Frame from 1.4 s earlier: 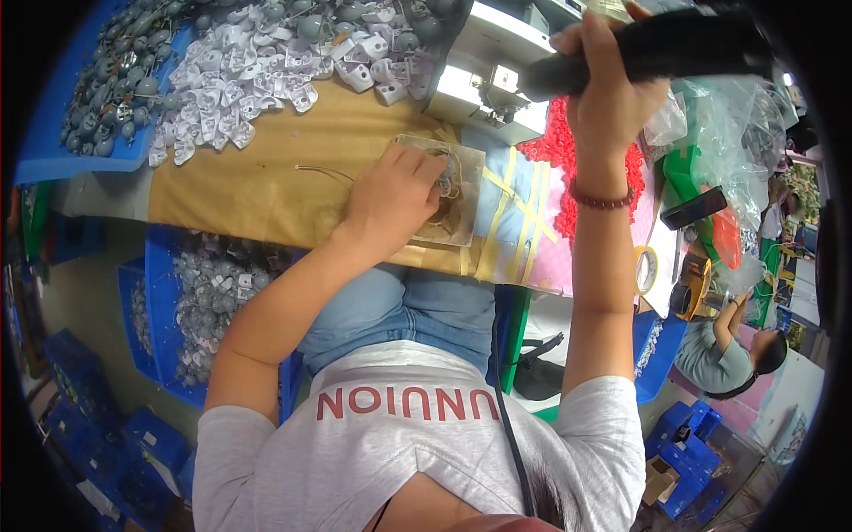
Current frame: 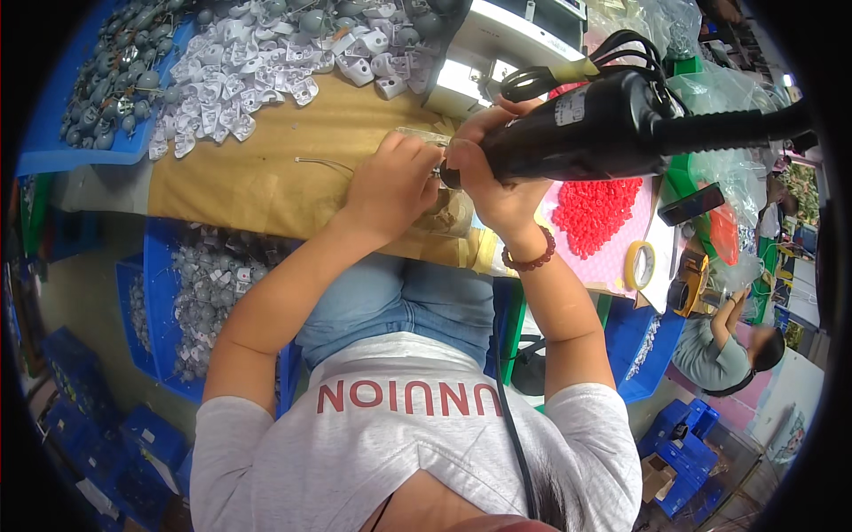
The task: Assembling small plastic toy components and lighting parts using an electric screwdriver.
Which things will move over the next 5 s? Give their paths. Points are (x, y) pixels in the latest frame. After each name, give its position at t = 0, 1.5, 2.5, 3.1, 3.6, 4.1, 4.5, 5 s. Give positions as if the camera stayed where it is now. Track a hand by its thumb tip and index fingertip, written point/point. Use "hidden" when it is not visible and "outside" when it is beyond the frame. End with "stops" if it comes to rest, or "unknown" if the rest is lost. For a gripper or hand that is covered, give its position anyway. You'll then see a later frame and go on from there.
black electric screwdriver: (572, 133) (563, 94) stops
grey ball part with wire and white shell: (438, 173) (248, 246) hidden hidden hidden hidden hidden hidden
white plastic shell: hidden hidden (228, 124) (410, 180) (429, 173) stops
grey ball part with wire: hidden hidden hidden hidden hidden hidden (340, 114) (399, 215)
left hand: (431, 184)/(437, 159) (247, 262)/(234, 238) (247, 125)/(241, 116) (401, 190)/(403, 175) (332, 117)/(328, 89) (176, 45)/(175, 44) (369, 40)/(380, 49) (418, 225)/(422, 195)
right hand: (456, 145)/(492, 93) (543, 148)/(531, 146) (573, 160)/(575, 148) (512, 173)/(511, 163) (437, 189)/(438, 179) (466, 182)/(464, 160) (515, 147)/(525, 112) (456, 194)/(446, 181)

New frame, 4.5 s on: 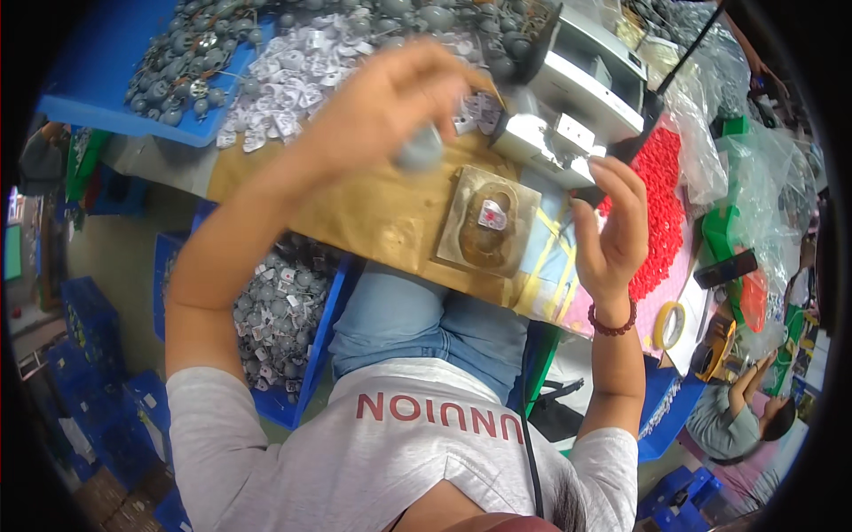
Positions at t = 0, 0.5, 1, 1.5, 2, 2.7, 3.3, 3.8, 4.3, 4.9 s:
black electric screwdriver: (627, 149) (627, 149) (627, 149) (627, 149) (627, 149) (627, 149) (667, 170) (638, 92) (621, 155) (615, 196)
grey ball part with wire: (418, 148) (455, 249) (455, 244) (548, 234) (556, 211) (503, 201) (499, 199) (501, 201) hidden hidden
left hand: (453, 83)/(461, 91) (470, 261)/(479, 233) (460, 259)/(478, 237) (465, 242)/(495, 216) (464, 242)/(491, 217) (482, 228)/(496, 202) (487, 225)/(501, 199) (487, 223)/(500, 199) (489, 224)/(493, 202) (485, 224)/(495, 204)
right hand: (571, 201)/(585, 170) (509, 236)/(503, 223) (503, 246)/(498, 226) (551, 250)/(556, 232) (547, 217)/(548, 193) (494, 215)/(515, 186) (638, 161)/(677, 156) (587, 85)/(595, 94) (533, 162)/(549, 142) (512, 194)/(537, 185)

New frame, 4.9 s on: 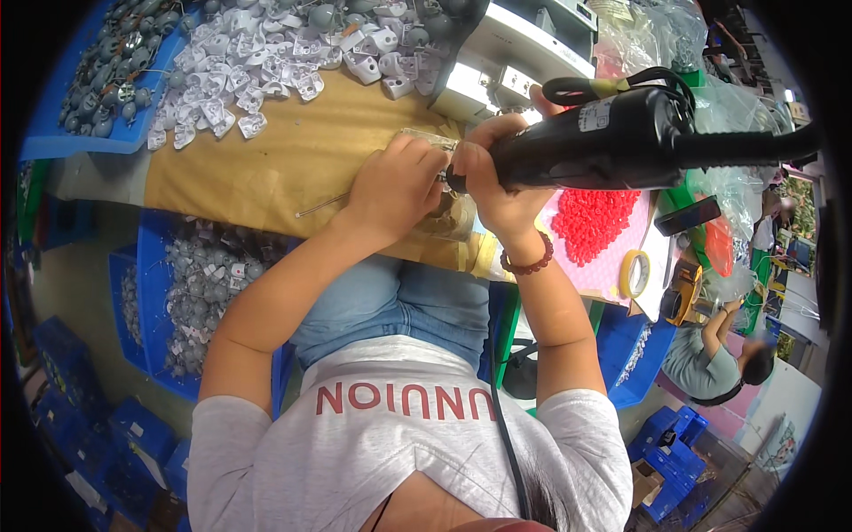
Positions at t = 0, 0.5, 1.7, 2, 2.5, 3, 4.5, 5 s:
black electric screwdriver: (572, 144) (597, 123) (570, 103) stops
white plastic shell: (445, 181) (444, 181) (221, 248) hidden hidden hidden hidden hidden
grey ball part with wire: hidden (448, 164) (221, 237) hidden hidden hidden hidden hidden
white plastic shell: hidden hidden hidden hidden (203, 119) (452, 173) (441, 183) (437, 178)
left hand: (432, 188)/(440, 165) (437, 185)/(443, 156) (227, 264)/(207, 242) (154, 316)/(141, 308) (217, 116)/(202, 107) (425, 196)/(442, 151) (429, 192)/(449, 165) (434, 31)/(445, 1)
right hand: (457, 152)/(485, 139) (582, 121)/(596, 116) (518, 151)/(501, 147) (574, 162)/(567, 157) (578, 162)/(577, 150) (452, 177)/(444, 147) (582, 156)/(581, 144) (581, 158)/(581, 144)

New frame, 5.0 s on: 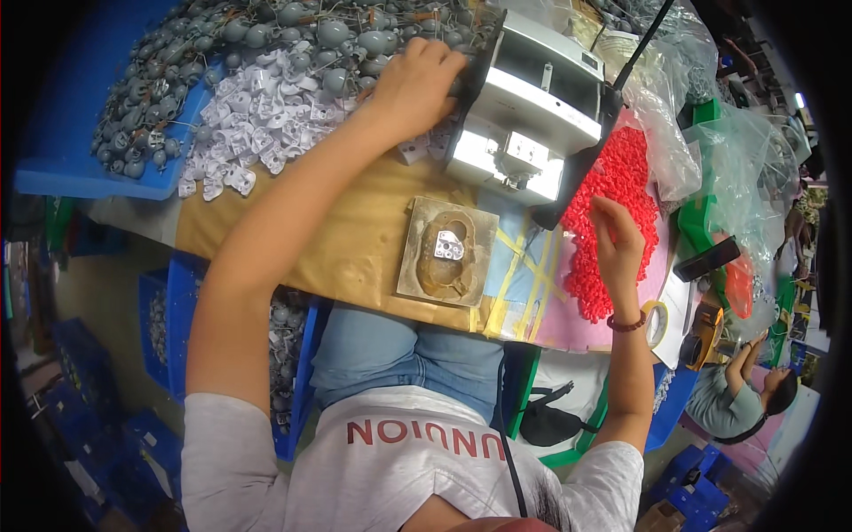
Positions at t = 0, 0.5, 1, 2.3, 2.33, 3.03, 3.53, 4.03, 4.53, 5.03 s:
grey ball part with wire: hidden hidden (353, 87) (409, 287) (412, 290) (411, 281) (518, 252) (524, 232) (481, 244) (464, 230)
left hand: (446, 93)/(455, 61) (436, 82)/(443, 63) (354, 111)/(369, 64) (425, 305)/(429, 264) (427, 307)/(429, 268) (416, 292)/(423, 263) (430, 275)/(448, 245) (426, 272)/(449, 247) (427, 271)/(448, 249) (441, 257)/(455, 228)
right hand: (594, 217)/(593, 202) (478, 252)/(489, 249) (453, 262)/(452, 251) (476, 262)/(468, 251) (474, 263)/(466, 251) (459, 274)/(452, 247) (514, 269)/(515, 238) (508, 234)/(511, 219) (483, 249)/(480, 238) (455, 239)/(478, 209)

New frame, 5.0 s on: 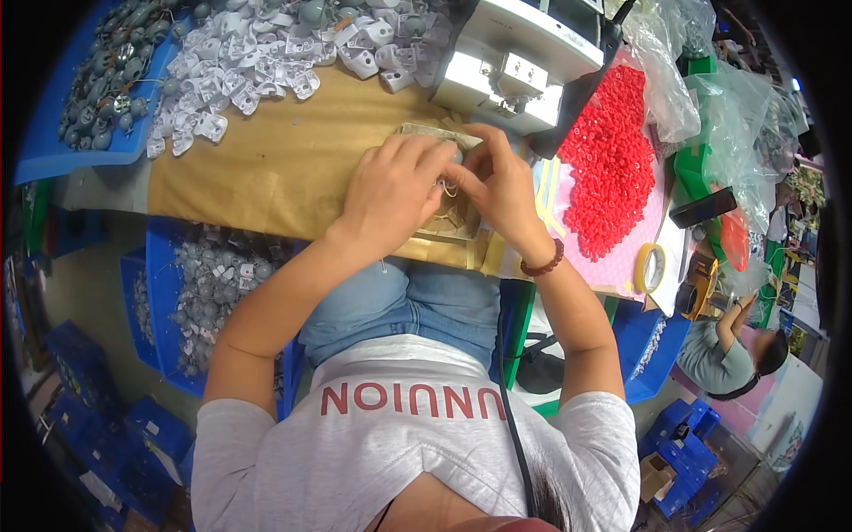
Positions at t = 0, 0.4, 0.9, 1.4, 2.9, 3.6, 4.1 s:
black electric screwdriver: (579, 96) (582, 90) (671, 57) (600, 78) (457, 147) (605, 108) (579, 92)
right hand: (447, 169)/(471, 137) (571, 84)/(592, 75) (618, 30)/(644, 20) (510, 77)/(522, 61) (417, 190)/(457, 92) (601, 119)/(617, 108) (463, 153)/(461, 145)

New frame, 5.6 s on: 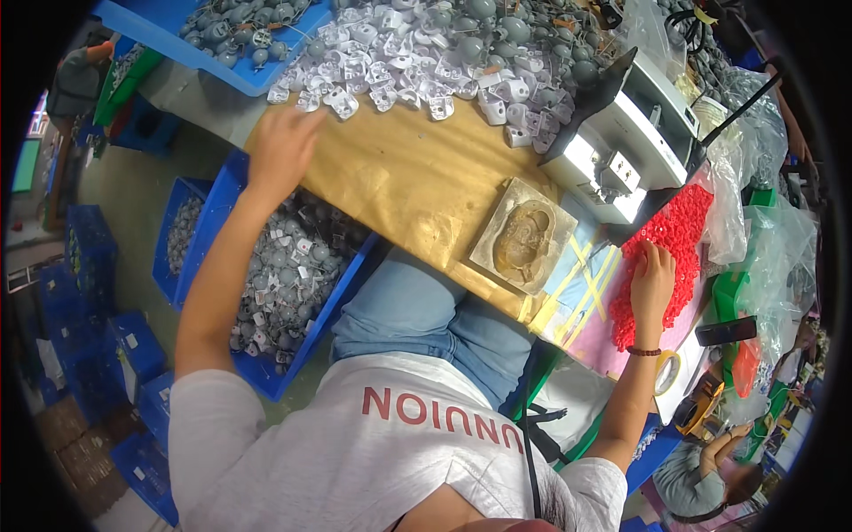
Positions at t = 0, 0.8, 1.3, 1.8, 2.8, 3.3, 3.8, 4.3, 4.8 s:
small red plastic piece: hidden hidden (561, 240) (530, 232) hidden hidden hidden hidden hidden
grey ball part with wire: hidden hidden hidden hidden (492, 265) (548, 259) (594, 254) (544, 227) (540, 219)
left hand: (304, 140)/(311, 121) (532, 226)/(544, 200) (492, 45)/(496, 18) (618, 21)/outside (490, 280)/(514, 257) (495, 247)/(531, 229) (492, 251)/(530, 233) (499, 249)/(524, 235) (520, 240)/(542, 219)
right hand: (646, 259)/(647, 245) (644, 258)/(645, 245) (565, 250)/(570, 240) (540, 249)/(544, 239) (537, 252)/(532, 233) (547, 266)/(542, 239) (580, 259)/(593, 239) (540, 243)/(549, 216) (635, 209)/(669, 199)

